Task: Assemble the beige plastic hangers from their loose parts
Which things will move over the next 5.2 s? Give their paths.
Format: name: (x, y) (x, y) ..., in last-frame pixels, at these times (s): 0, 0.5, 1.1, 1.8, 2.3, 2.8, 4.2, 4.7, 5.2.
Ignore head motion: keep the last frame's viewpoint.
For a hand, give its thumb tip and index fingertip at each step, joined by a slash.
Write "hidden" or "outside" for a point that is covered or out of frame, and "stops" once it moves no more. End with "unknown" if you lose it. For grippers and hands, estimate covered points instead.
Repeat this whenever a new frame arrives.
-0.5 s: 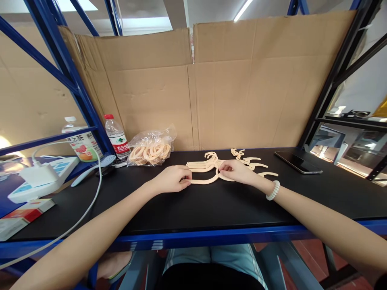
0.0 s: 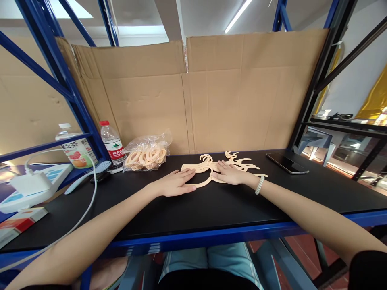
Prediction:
stack of beige hanger bodies: (208, 165) (208, 161) (207, 161) (207, 161) (207, 161) (207, 160) (204, 158) stops
left hand: (195, 188)/(198, 175) (197, 174)/(198, 167) (195, 172)/(197, 167) unknown
right hand: (211, 174)/(215, 164) (211, 168)/(211, 161) (235, 156)/(228, 154) (231, 155)/(228, 156) (229, 155)/(227, 155) (231, 166)/(230, 163) (246, 185)/(233, 175) unknown

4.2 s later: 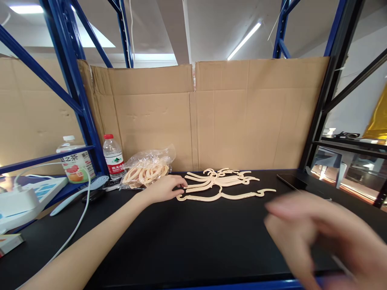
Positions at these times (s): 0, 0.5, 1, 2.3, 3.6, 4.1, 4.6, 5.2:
beige plastic hanger: hidden hidden (213, 180) (213, 180) (230, 175) (231, 179) (230, 180) (231, 186)
beige hanger end piece: hidden hidden hidden (204, 175) (176, 181) (176, 178) (177, 178) (180, 182)
left hand: (183, 191)/(186, 190) (189, 192)/(190, 192) (185, 190)/(188, 191) (202, 175)/(205, 179) (188, 186)/(186, 186) (188, 185)/(184, 186) (189, 189)/(185, 190) (192, 193)/(187, 194)

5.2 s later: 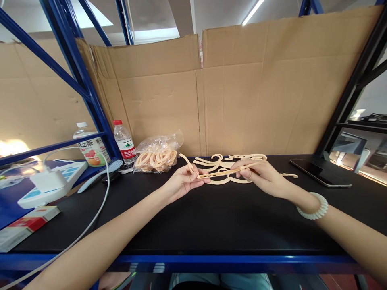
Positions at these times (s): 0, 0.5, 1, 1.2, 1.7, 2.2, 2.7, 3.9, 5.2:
beige plastic hanger: (241, 168) (240, 169) (239, 170) (241, 165) (237, 166) (228, 181) stops
beige hanger end piece: (189, 164) (189, 164) (183, 166) (181, 170) (187, 168) (175, 179) hidden (186, 183) (185, 181)
left hand: (201, 174)/(196, 176) (201, 177)/(196, 177) (203, 173)/(193, 174) (204, 174)/(194, 172) (177, 160)/(174, 162) (205, 188)/(206, 182) (199, 185)/(205, 183) (182, 180)/(183, 180) (180, 178)/(181, 180)
right hand: (241, 170)/(240, 181) (242, 171)/(242, 183) (240, 171)/(242, 184) (240, 165)/(238, 174) (235, 165)/(239, 171) (227, 182)/(230, 180) (257, 192)/(245, 175) (275, 177)/(267, 171) (274, 176)/(270, 172)

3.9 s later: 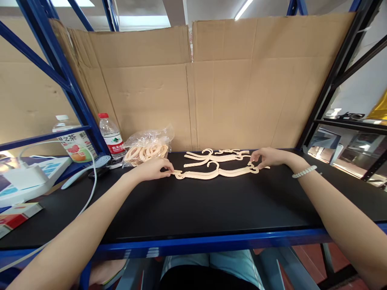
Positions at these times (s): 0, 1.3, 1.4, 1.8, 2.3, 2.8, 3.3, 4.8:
right hand: (259, 168)/(252, 163) (259, 168)/(255, 164) (258, 168)/(252, 161) (258, 170)/(252, 162) (259, 169)/(260, 164) (263, 169)/(260, 163) (253, 163)/(253, 162) (251, 157)/(250, 158)

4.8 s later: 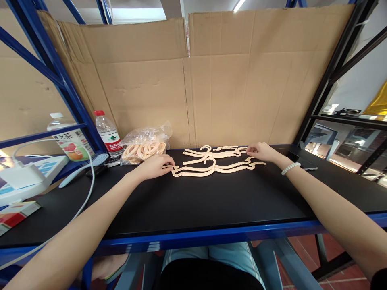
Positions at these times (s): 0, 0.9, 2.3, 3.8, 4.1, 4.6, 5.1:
beige plastic hanger: (209, 155) (209, 155) (209, 154) (226, 151) (226, 152) (226, 154) (229, 159)
beige hanger end piece: hidden (221, 149) (170, 153) (176, 152) (176, 152) (174, 154) (178, 155)
left hand: (172, 168)/(174, 169) (179, 169)/(181, 169) (187, 156)/(184, 162) (187, 161)/(183, 162) (185, 160)/(182, 161) (184, 161)/(179, 161) (187, 164)/(183, 164)
right hand: (248, 153)/(248, 155) (227, 149)/(224, 150) (221, 154)/(219, 154) (230, 157)/(232, 161) (231, 157)/(232, 161) (226, 160)/(227, 163) (223, 161)/(228, 171)

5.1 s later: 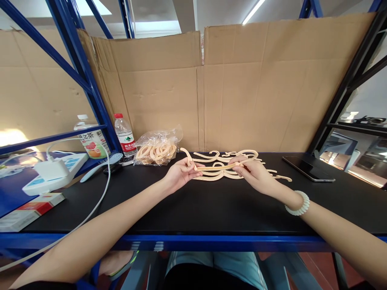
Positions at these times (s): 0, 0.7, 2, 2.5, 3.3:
beige plastic hanger: (239, 164) (239, 167) (239, 159) (224, 177) (223, 174)
left hand: (197, 167)/(193, 166) (201, 172)/(195, 169) (176, 150)/(175, 150) (194, 182)/(192, 183) (197, 180)/(193, 179)
right hand: (234, 166)/(238, 176) (235, 168)/(237, 179) (236, 156)/(236, 159) (224, 177)/(224, 163) (252, 180)/(252, 179)

